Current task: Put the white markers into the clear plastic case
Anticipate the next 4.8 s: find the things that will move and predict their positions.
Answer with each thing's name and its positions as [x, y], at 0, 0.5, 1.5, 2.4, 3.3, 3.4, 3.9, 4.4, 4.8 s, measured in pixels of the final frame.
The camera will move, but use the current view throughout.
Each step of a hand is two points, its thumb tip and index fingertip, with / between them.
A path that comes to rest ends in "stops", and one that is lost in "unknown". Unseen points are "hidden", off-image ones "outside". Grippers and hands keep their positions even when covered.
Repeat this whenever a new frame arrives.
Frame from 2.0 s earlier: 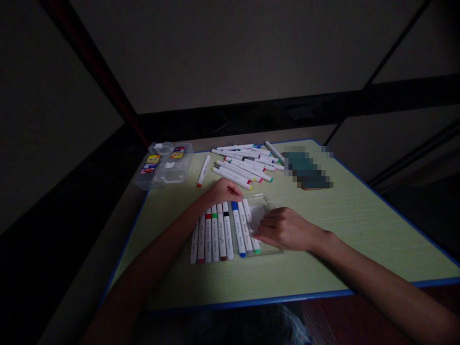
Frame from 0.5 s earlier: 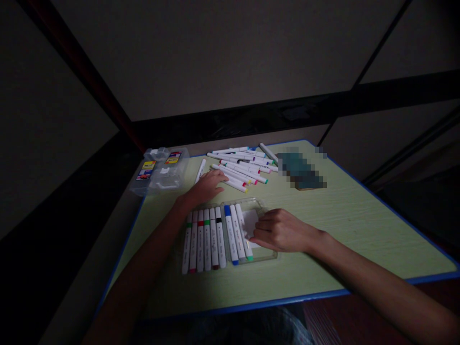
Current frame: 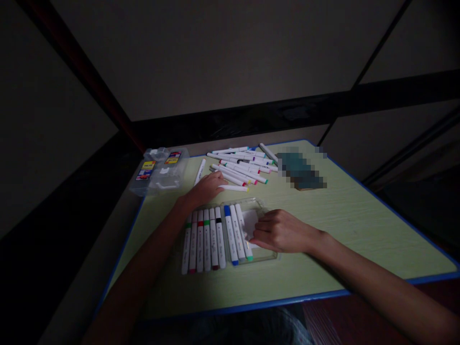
white marker with yellow ends: [230, 188] [229, 191] [228, 186] [250, 191] [264, 183] [260, 179] [241, 206] [247, 222] [247, 223]
left hand: [224, 189]/[228, 190] [224, 191]/[229, 191] [224, 189]/[229, 185] [242, 198]/[246, 194] [240, 192]/[242, 186] [235, 177]/[233, 176] [236, 176]/[229, 172] [246, 200]/[241, 195] [245, 203]/[241, 199]
right hand: [250, 239]/[262, 240] [250, 240]/[262, 241] [250, 240]/[263, 241] [263, 196]/[263, 189] [285, 176]/[285, 180] [283, 179]/[284, 182] [254, 242]/[248, 238] [257, 270]/[261, 263] [257, 270]/[262, 264]

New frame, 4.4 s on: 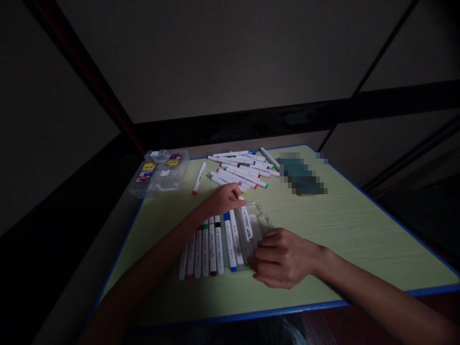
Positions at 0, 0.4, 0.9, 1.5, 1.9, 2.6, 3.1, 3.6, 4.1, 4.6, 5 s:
right hand: [256, 278]/[259, 270] [256, 278]/[260, 271] [256, 275]/[261, 268] [256, 275]/[260, 268] [255, 279]/[260, 269] [256, 270]/[260, 261] [254, 269]/[259, 259] [254, 269]/[261, 261] [256, 275]/[264, 265] stops

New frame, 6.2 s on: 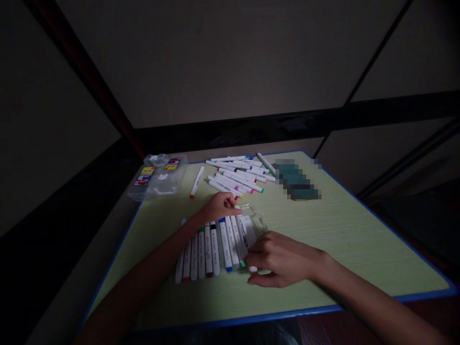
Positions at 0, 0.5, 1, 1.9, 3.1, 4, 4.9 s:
white marker with yellow ends: [244, 235] [245, 236] [245, 235] [242, 226] [241, 203] [244, 188] [199, 168]
left hand: [241, 214]/[235, 208] [241, 214]/[236, 209] [241, 213]/[235, 208] [236, 196]/[232, 202] [236, 189]/[235, 168] [251, 221]/[251, 214] [194, 183]/[197, 177]
right hand: [251, 285]/[257, 272] [252, 283]/[254, 272] [252, 284]/[256, 271] [246, 277]/[253, 267] [244, 245]/[239, 232] [253, 232]/[245, 227] [249, 238]/[242, 233]

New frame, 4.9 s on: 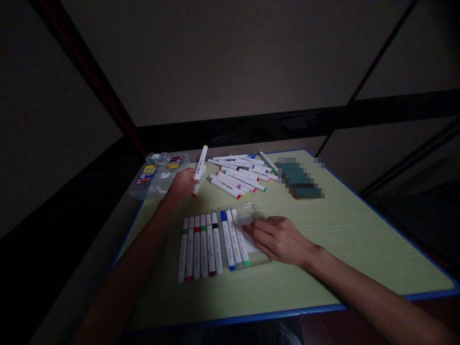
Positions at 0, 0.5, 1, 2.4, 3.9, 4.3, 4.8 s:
white marker with yellow ends: [201, 167] [196, 174] [196, 180] stops
left hand: [196, 182]/[199, 176] [191, 187]/[193, 186] [194, 190]/[195, 189] [222, 197]/[231, 191] [223, 197]/[225, 199] [222, 196]/[224, 197] [225, 191]/[228, 190]
right hand: [253, 237]/[245, 232] [252, 239]/[247, 238] [251, 240]/[247, 240] [250, 242]/[248, 241] [249, 244]/[247, 243] [249, 244]/[248, 245] [252, 237]/[251, 241]

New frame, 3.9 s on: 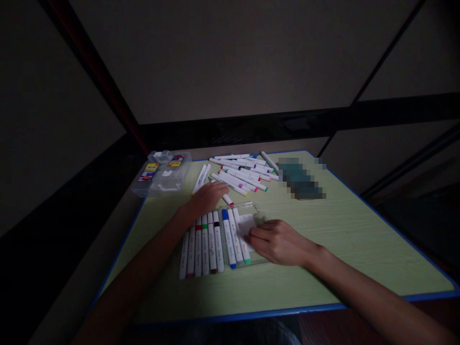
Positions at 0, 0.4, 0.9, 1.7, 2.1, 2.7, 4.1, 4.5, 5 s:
white marker with red and grey ends: [223, 193] [223, 192] [228, 187] [251, 199] [255, 199] [247, 209] [248, 221] [248, 221] [246, 226]
left hand: [224, 196]/[227, 198] [223, 195]/[226, 196] [227, 189]/[229, 189] [247, 220]/[251, 220] [246, 206]/[256, 204] [242, 180]/[243, 184] [243, 190]/[248, 188] [241, 194]/[249, 192] [241, 199]/[246, 203]
right hand: [250, 243]/[248, 242] [250, 242]/[249, 244] [253, 236]/[252, 240] [259, 224]/[263, 218] [257, 224]/[264, 219] [252, 235]/[260, 228] [254, 252]/[265, 251] stops

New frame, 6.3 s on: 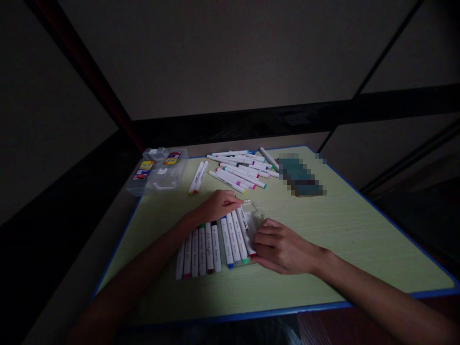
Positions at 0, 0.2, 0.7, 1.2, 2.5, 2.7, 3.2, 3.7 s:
left hand: [240, 206]/[244, 208] [240, 206]/[244, 206] [239, 205]/[242, 205] [239, 205]/[243, 206] [233, 209]/[241, 210] [235, 212]/[242, 213] [236, 211]/[241, 215] [236, 210]/[240, 217]
right hand: [251, 260]/[261, 257] [251, 260]/[261, 257] [255, 268]/[262, 260] [253, 261]/[261, 258] [258, 268]/[247, 251] [259, 268]/[246, 251] [261, 275]/[245, 251] [260, 272]/[245, 251]

